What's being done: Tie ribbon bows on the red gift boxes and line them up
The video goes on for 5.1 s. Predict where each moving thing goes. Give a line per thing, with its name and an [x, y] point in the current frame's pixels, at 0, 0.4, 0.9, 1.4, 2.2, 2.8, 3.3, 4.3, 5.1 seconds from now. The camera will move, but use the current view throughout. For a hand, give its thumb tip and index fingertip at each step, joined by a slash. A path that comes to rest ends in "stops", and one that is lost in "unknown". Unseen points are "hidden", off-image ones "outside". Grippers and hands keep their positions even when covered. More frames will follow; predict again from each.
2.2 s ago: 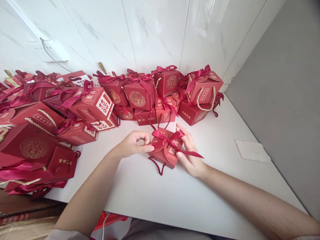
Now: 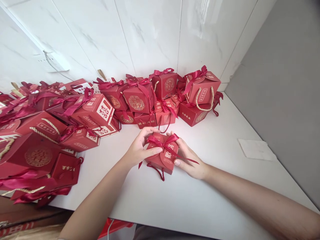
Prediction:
red gift box with ribbon bow: [162, 152] [162, 152] [161, 154] [159, 139] [157, 136] [158, 133] [167, 141] [164, 138] [164, 138]
left hand: [161, 149]/[158, 132] [158, 147]/[156, 142] [154, 169]/[162, 139] [157, 152]/[152, 123] unknown
right hand: [173, 162]/[171, 134] [173, 162]/[171, 135] [174, 164]/[171, 135] [175, 153]/[176, 133] [175, 148]/[175, 148] [172, 148]/[177, 152] [173, 149]/[173, 126] unknown

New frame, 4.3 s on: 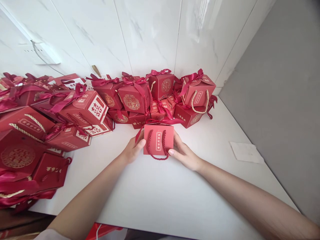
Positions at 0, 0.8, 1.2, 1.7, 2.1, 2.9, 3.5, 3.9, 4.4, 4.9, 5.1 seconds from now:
red gift box with ribbon bow: [158, 139] [159, 140] [163, 134] [159, 132] [158, 132] [163, 131] [154, 132] [163, 133] [158, 135] [162, 139] [161, 139]
left hand: [145, 139]/[152, 129] [145, 141]/[152, 130] [146, 133]/[151, 132] [149, 137]/[155, 131] [149, 139]/[153, 129] [148, 137]/[150, 125] [137, 133]/[155, 132] [147, 139]/[157, 138] [141, 135]/[155, 132] [146, 143]/[149, 130] [145, 139]/[148, 130]

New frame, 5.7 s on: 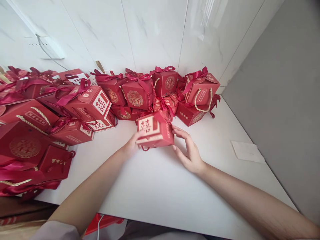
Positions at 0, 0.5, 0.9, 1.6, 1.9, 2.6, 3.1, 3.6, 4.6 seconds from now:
red gift box with ribbon bow: [155, 131] [161, 136] [164, 136] [166, 130] [156, 134] [158, 135] [159, 139] [153, 145] [144, 154]
left hand: [146, 130]/[155, 129] [152, 134]/[169, 154] [150, 131]/[171, 152] [153, 140]/[160, 134] [147, 132]/[150, 124] [139, 126]/[142, 120] [157, 145]/[163, 129] [147, 140]/[153, 128] [144, 160]/[135, 117]
right hand: [175, 147]/[174, 131] [177, 144]/[181, 125] [176, 149]/[186, 122] [178, 146]/[186, 126] [175, 148]/[171, 135] [172, 149]/[171, 136] [169, 158]/[160, 149] [174, 143]/[175, 130] [174, 139]/[173, 133]

